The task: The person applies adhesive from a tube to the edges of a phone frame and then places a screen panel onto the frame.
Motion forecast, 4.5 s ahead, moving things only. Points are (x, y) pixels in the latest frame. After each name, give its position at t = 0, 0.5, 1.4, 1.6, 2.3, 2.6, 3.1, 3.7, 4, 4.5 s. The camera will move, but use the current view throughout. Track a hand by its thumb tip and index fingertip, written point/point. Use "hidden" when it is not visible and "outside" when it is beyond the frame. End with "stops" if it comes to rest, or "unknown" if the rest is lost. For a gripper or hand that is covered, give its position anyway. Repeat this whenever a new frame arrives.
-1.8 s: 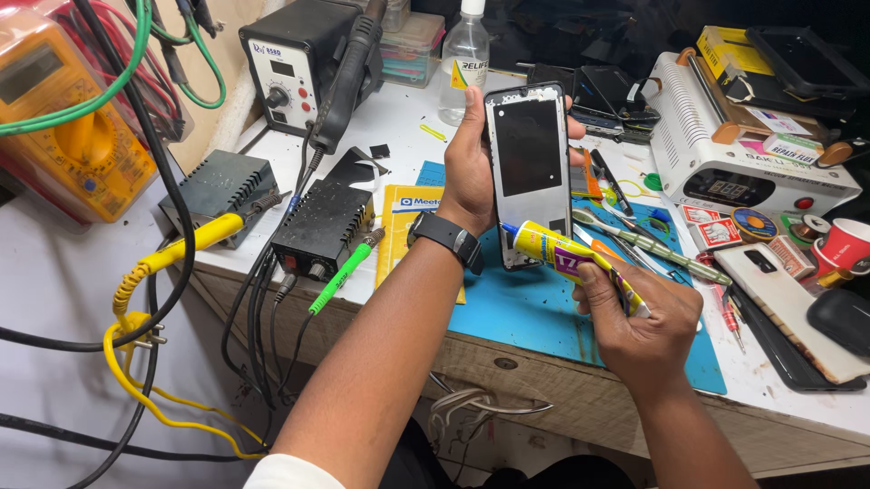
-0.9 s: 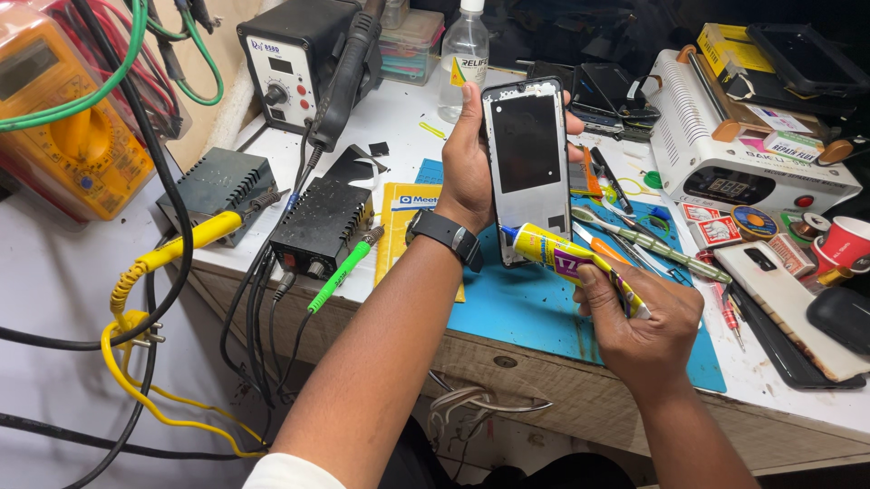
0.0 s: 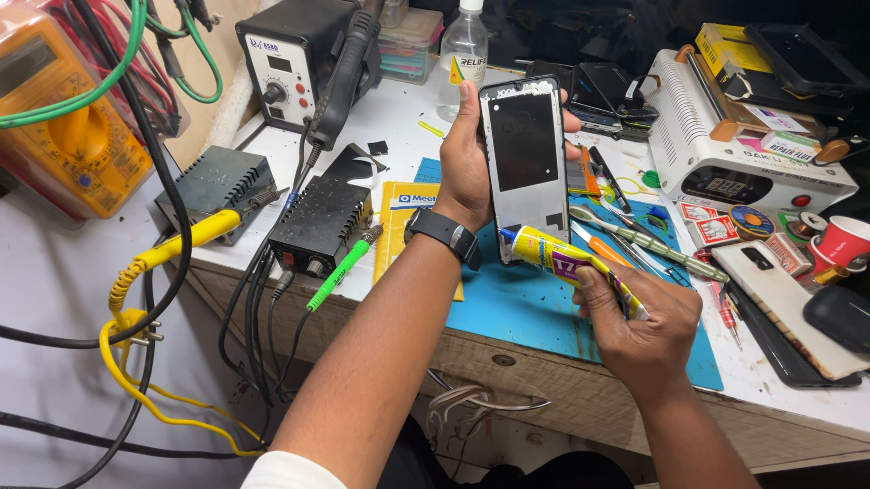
yellow T7000 adhesive tube: (574, 264) (573, 265) (574, 270) (575, 271) (575, 273) (576, 273) (575, 275) (575, 280) stops
right hand: (583, 269)/(589, 244) (582, 271)/(588, 250) (583, 275)/(585, 264) (584, 277)/(585, 266) (585, 278)/(587, 265) (585, 277)/(587, 264) (584, 281)/(587, 267) (584, 285)/(586, 272) stops

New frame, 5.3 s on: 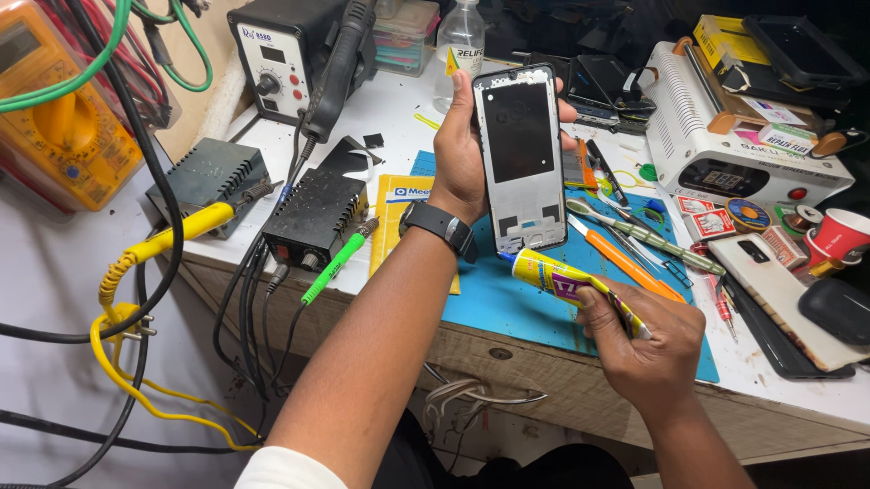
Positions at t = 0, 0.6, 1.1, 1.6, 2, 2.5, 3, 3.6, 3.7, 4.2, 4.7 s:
phone frame: (521, 159) (522, 160) (526, 166) (533, 174) (533, 177) (537, 175) (535, 174) (526, 168) stops
yellow T7000 adhesive tube: (574, 284) (574, 286) (574, 288) (571, 281) (570, 266) (747, 285) (684, 255) (640, 251) (629, 257) (598, 260) (594, 258)
left hand: (455, 71)/(556, 81) (457, 72)/(557, 84) (467, 74)/(562, 92) (488, 78)/(574, 107) (493, 79)/(576, 109) (498, 78)/(577, 108) (491, 75)/(576, 104) (472, 75)/(564, 99) (468, 74)/(559, 96) stops
right hand: (584, 290)/(586, 276) (584, 293)/(584, 279) (582, 295)/(583, 280) (581, 289)/(585, 275) (584, 272)/(587, 259) (745, 296)/(732, 281) (715, 256)/(693, 240) (641, 240)/(635, 223) (627, 246)/(628, 228) (590, 247)/(601, 225) (588, 248)/(599, 227)

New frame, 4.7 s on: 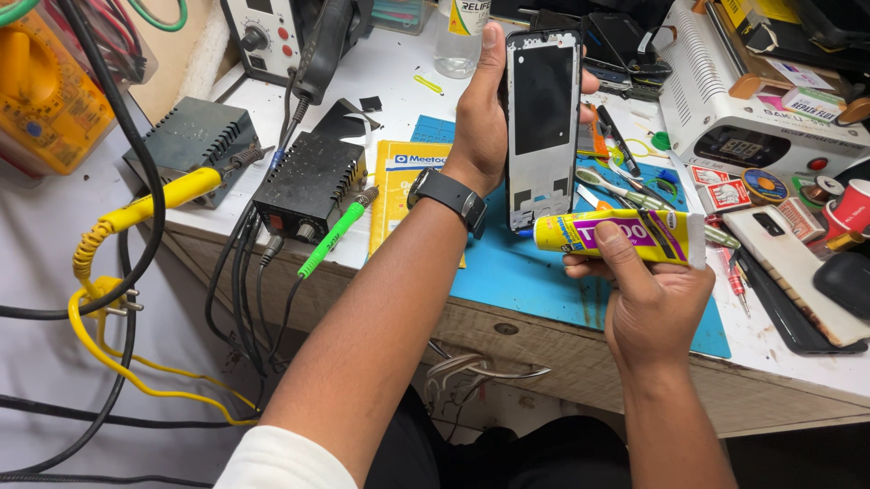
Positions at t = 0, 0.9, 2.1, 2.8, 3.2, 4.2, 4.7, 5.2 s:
yellow T7000 adhesive tube: (613, 235) (619, 236) (627, 236) (629, 236) (631, 236) (637, 236) stops
right hand: (608, 223)/(619, 202) (614, 225)/(621, 208) (620, 220)/(626, 208) (623, 223)/(629, 210) (628, 221)/(634, 208) (633, 220)/(642, 206) (635, 219)/(647, 205) (640, 218)/(651, 205)

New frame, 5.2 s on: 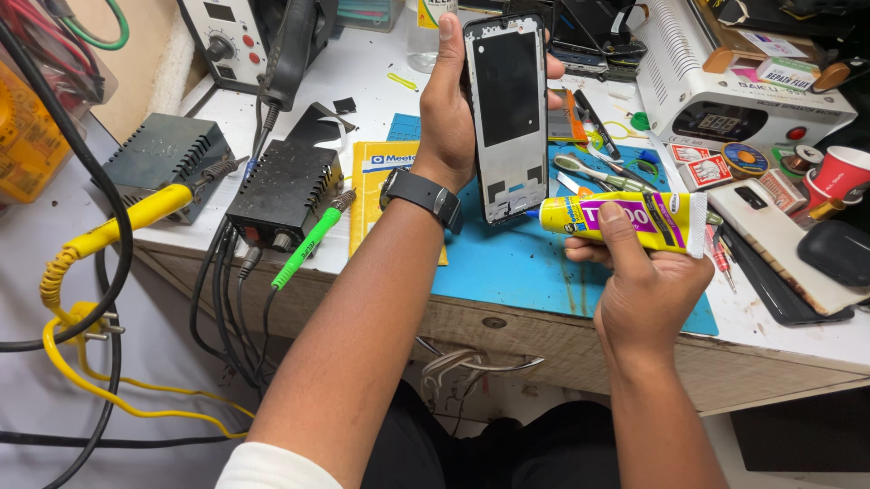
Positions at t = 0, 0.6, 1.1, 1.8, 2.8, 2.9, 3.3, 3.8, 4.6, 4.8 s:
yellow T7000 adhesive tube: (617, 219) (623, 219) (626, 219) (631, 219) (634, 218) (634, 219) (634, 219) (634, 220) (669, 225) (645, 221)
right hand: (612, 201)/(624, 186) (616, 202)/(626, 189) (622, 201)/(630, 190) (625, 199)/(634, 189) (630, 198)/(636, 188) (630, 199)/(638, 188) (631, 198)/(641, 190) (632, 198)/(639, 190) (666, 204)/(672, 199) (639, 201)/(644, 195)

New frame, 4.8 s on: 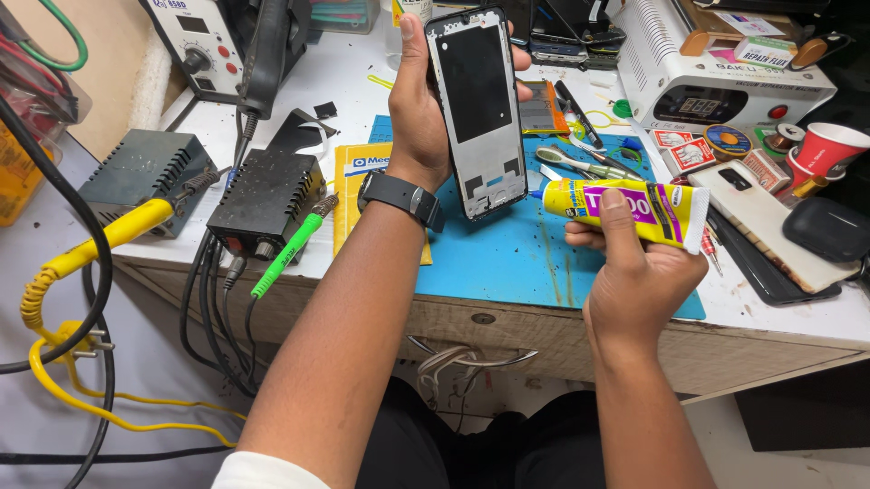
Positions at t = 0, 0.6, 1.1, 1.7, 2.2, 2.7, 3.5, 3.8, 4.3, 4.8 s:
phone frame: (480, 114) (480, 115) (480, 115) (480, 116) (478, 117) (485, 127) (506, 148) (508, 155) stops
yellow T7000 adhesive tube: (621, 208) (609, 207) (612, 207) (614, 208) (685, 207) (740, 202) (639, 130) (664, 121) (635, 126) (628, 127)
left hand: (399, 25)/(506, 29) (403, 26)/(508, 31) (405, 27)/(509, 31) (403, 29)/(508, 32) (405, 26)/(507, 33) (416, 29)/(513, 48) (461, 43)/(526, 61) (463, 46)/(551, 47) (465, 46)/(552, 52) (457, 33)/(549, 50)
right hand: (613, 189)/(619, 182) (600, 187)/(607, 181) (606, 185)/(616, 175) (606, 186)/(613, 180) (685, 202)/(687, 184) (771, 190)/(729, 150) (646, 115)/(653, 81) (669, 105)/(688, 73) (641, 115)/(650, 83) (631, 116)/(637, 89)

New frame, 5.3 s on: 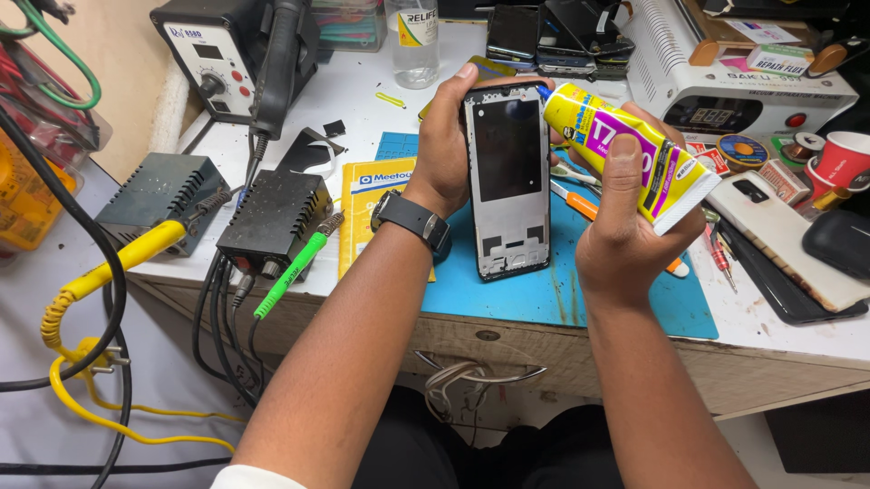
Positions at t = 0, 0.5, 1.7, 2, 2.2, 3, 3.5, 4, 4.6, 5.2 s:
left hand: (467, 66)/(546, 79) (466, 72)/(543, 81) (467, 74)/(519, 83) (468, 72)/(527, 82) (469, 68)/(551, 79) stops

